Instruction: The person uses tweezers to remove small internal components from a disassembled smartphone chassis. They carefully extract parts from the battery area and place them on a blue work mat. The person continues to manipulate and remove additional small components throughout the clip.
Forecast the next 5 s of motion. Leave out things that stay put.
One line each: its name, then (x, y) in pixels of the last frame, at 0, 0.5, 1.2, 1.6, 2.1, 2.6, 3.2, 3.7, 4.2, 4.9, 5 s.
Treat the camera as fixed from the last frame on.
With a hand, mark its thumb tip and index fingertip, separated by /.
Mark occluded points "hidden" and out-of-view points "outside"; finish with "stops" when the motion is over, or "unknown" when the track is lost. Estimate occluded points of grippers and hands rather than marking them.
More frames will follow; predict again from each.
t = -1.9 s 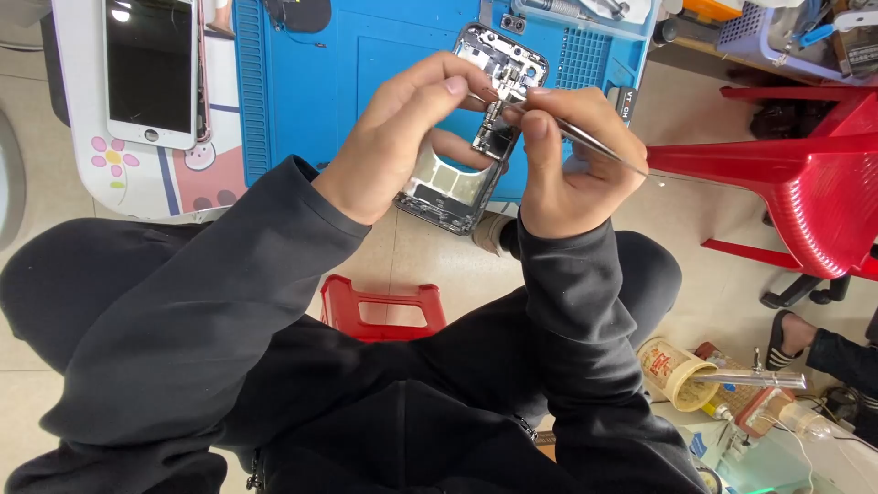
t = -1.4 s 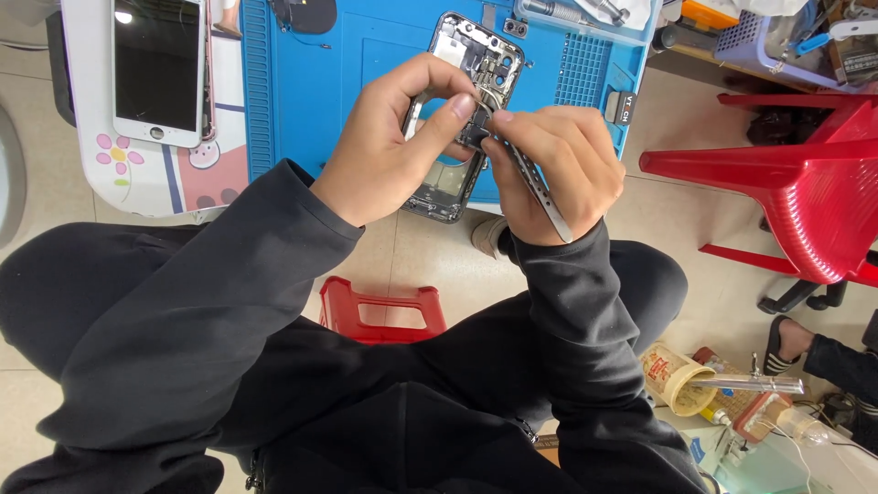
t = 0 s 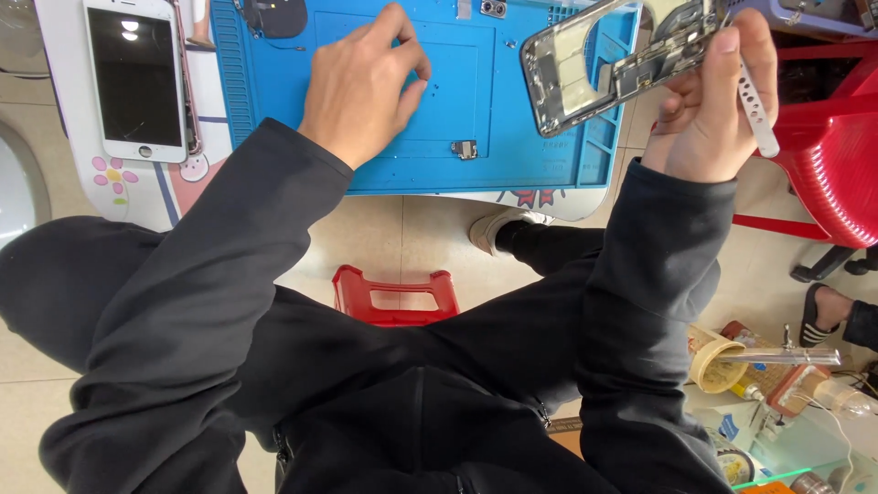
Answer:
disassembled smartphone chassis: (631, 58) (626, 72) (490, 125) (460, 136) (433, 160) (452, 162) (445, 169) stops
curved metal tweezers: (749, 96) (750, 106) (634, 119) (707, 106) (525, 165) (491, 195) (470, 205) (461, 205) stops
left hand: (418, 72)/(415, 76) (427, 78)/(417, 84) (385, 70)/(497, 69) (392, 117)/(466, 69) (378, 140)/(435, 99) (393, 143)/(451, 111) (393, 138)/(453, 114) (409, 149)/(459, 118) stops
right hand: (730, 42)/(742, 18) (730, 53)/(735, 27) (586, 86)/(589, 60) (641, 123)/(658, 34) (520, 167)/(531, 156) (468, 182)/(460, 183) (436, 192)/(432, 190) (430, 198)/(428, 200) stops

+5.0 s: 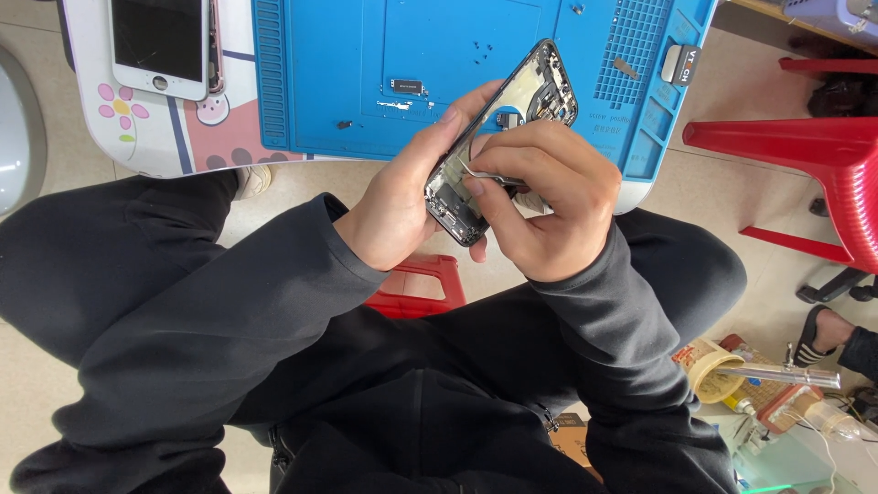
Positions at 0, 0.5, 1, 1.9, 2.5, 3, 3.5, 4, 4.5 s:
disassembled smartphone chassis: (501, 140) (497, 132) (497, 128) (494, 128) (495, 125) stops
curved metal tweezers: (512, 182) (509, 190) (518, 176) (505, 177) (505, 179) (516, 179) (510, 182) (523, 176) (556, 155)
left hand: (460, 108)/(515, 80) (457, 107)/(511, 72) (452, 94)/(507, 69) (456, 99)/(510, 69) (452, 100)/(504, 71) (461, 104)/(503, 67) (454, 101)/(500, 70) (447, 95)/(497, 67) (443, 94)/(500, 68)
right hand: (479, 165)/(476, 171) (478, 161)/(470, 168) (488, 152)/(485, 154) (476, 154)/(472, 161) (474, 160)/(468, 166) (476, 158)/(475, 167) (474, 159)/(476, 162) (489, 149)/(487, 152) (538, 121)/(529, 124)

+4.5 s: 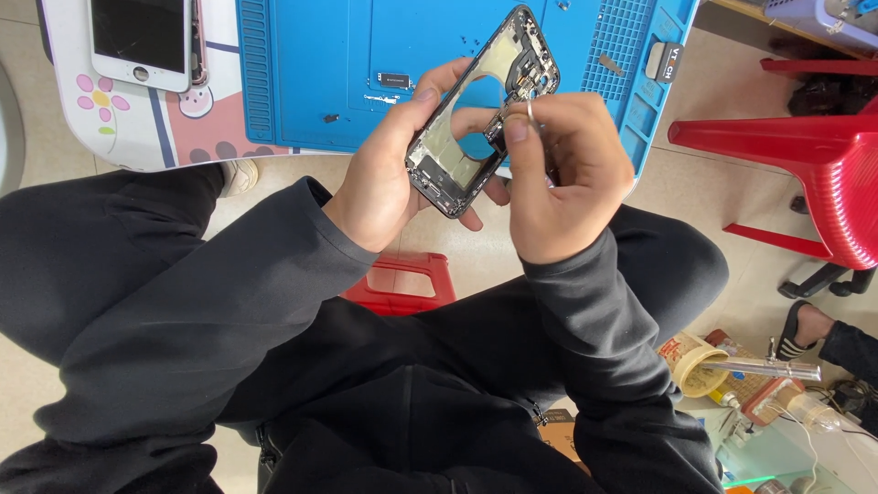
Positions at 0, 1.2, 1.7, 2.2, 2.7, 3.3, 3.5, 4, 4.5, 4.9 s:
curved metal tweezers: (543, 148) (537, 158) (600, 119) (682, 140) (617, 150) (539, 196) (536, 196) (521, 208) (539, 194) (522, 201)
left hand: (431, 87)/(488, 62) (432, 91)/(485, 61) (427, 90)/(483, 58) (430, 92)/(488, 59) (431, 90)/(490, 60) (443, 104)/(493, 78) (442, 104)/(495, 77) (439, 105)/(491, 78) stops
right hand: (526, 114)/(516, 117) (509, 142)/(519, 110) (656, 124)/(650, 57) (637, 108)/(640, 89) (553, 142)/(554, 113) (487, 162)/(486, 161) (485, 160)/(486, 160) (480, 163)/(479, 173) (500, 158)/(497, 162) (478, 161)/(477, 167)

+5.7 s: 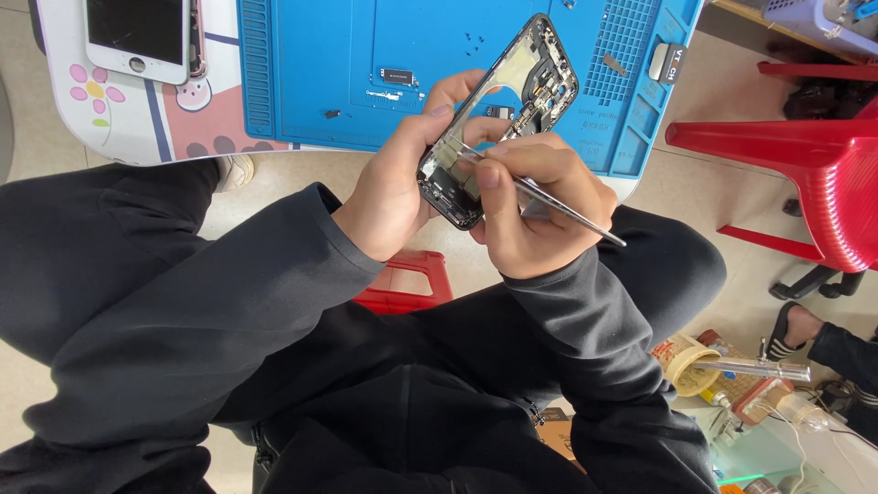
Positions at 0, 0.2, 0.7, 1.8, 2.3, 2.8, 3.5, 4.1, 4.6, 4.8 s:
disassembled smartphone chassis: (497, 121) (496, 121) (499, 123) (495, 117) (504, 111) (477, 68) (651, 55) (662, 75) (634, 70) (528, 87)
curved metal tweezers: (543, 198) (536, 202) (533, 206) (571, 172) (586, 166) (564, 213) (758, 109) (765, 127) (741, 123) (643, 134)
left hand: (446, 103)/(499, 78) (448, 106)/(501, 80) (450, 111)/(499, 84) (445, 101)/(496, 75) (477, 119)/(506, 82) (469, 95)/(485, 102) (469, 39)/(464, 32) (468, 21)/(466, 31) outside (463, 30)/(550, 8)
right hand: (493, 165)/(493, 162) (485, 163)/(486, 165) (487, 156)/(483, 174) (516, 145)/(519, 146) (536, 128)/(546, 124) (531, 156)/(545, 152) (738, 42)/(755, 33) (747, 65)/(760, 55) (714, 62)/(732, 51) (596, 90)/(615, 87)

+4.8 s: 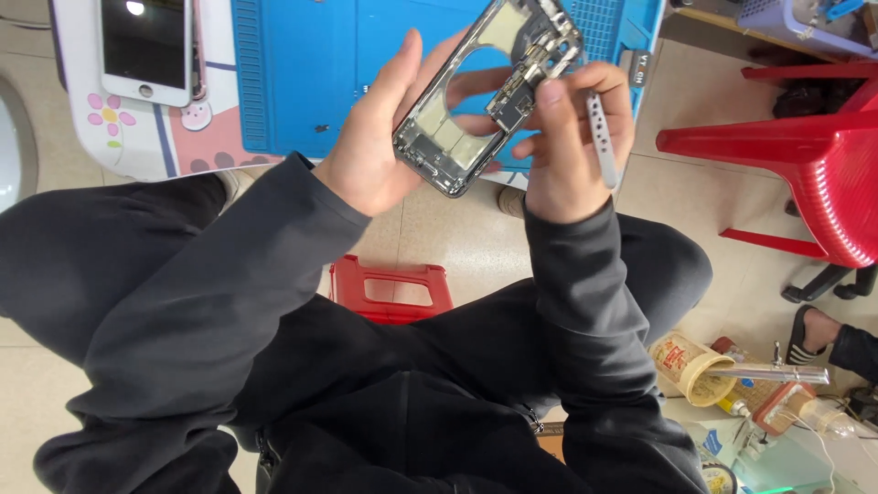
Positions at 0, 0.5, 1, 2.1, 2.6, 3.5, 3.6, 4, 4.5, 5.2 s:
disassembled smartphone chassis: (488, 89) (463, 108) (458, 124) (467, 129) (470, 130) (467, 130) stops
curved metal tweezers: (598, 126) (665, 102) (541, 191) (512, 194) (511, 194) (505, 197) (505, 196) (501, 192) (505, 185) (499, 197)
left hand: (418, 39)/(504, 19) (411, 87)/(469, 47) (422, 83)/(503, 99) (432, 99)/(496, 91) (433, 100)/(498, 90) (431, 104)/(492, 93) (430, 102)/(493, 96) (430, 98)/(493, 103) (426, 98)/(482, 110) (426, 99)/(492, 92)
right hand: (551, 89)/(570, 86) (735, 124)/(702, 35) (481, 183)/(489, 161) (459, 167)/(449, 181) (463, 163)/(451, 174) (460, 163)/(442, 186) (459, 162)/(442, 180) (456, 162)/(442, 179) (464, 162)/(456, 162) (451, 171)/(447, 169)

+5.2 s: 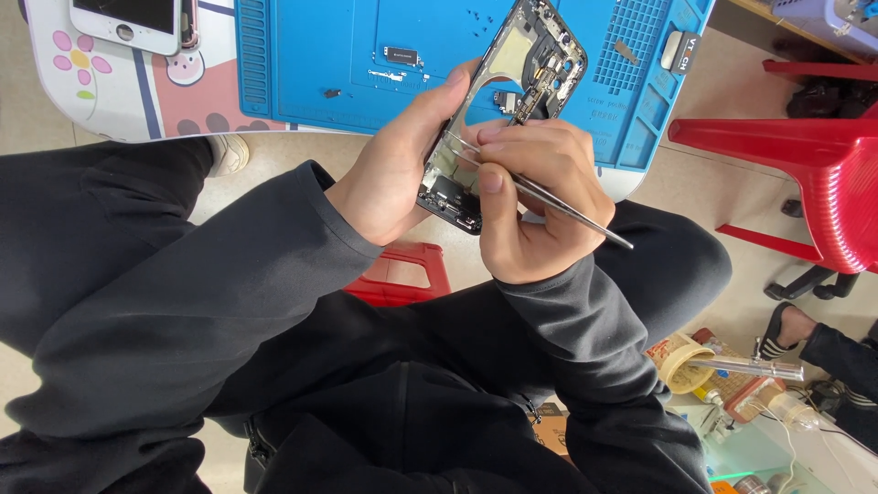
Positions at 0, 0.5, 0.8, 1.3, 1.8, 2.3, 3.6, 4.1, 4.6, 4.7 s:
curved metal tweezers: (543, 196) (536, 194) (536, 197) (574, 177) (623, 162) (663, 145) (552, 190) (541, 213) (586, 179) (599, 172)
left hand: (465, 72)/(538, 69) (461, 75)/(527, 69) (463, 74)/(526, 83) (464, 72)/(533, 76) (470, 74)/(536, 63) (477, 87)/(550, 82) (468, 81)/(535, 66) (468, 81)/(534, 66) (471, 84)/(537, 69) (474, 82)/(538, 72)
right hand: (492, 162)/(483, 158) (488, 153)/(473, 161) (496, 153)/(479, 157) (530, 144)/(521, 131) (589, 132)/(574, 122) (640, 115)/(616, 103) (504, 156)/(498, 156) (497, 161)/(492, 165) (543, 143)/(529, 131) (556, 134)/(540, 124)

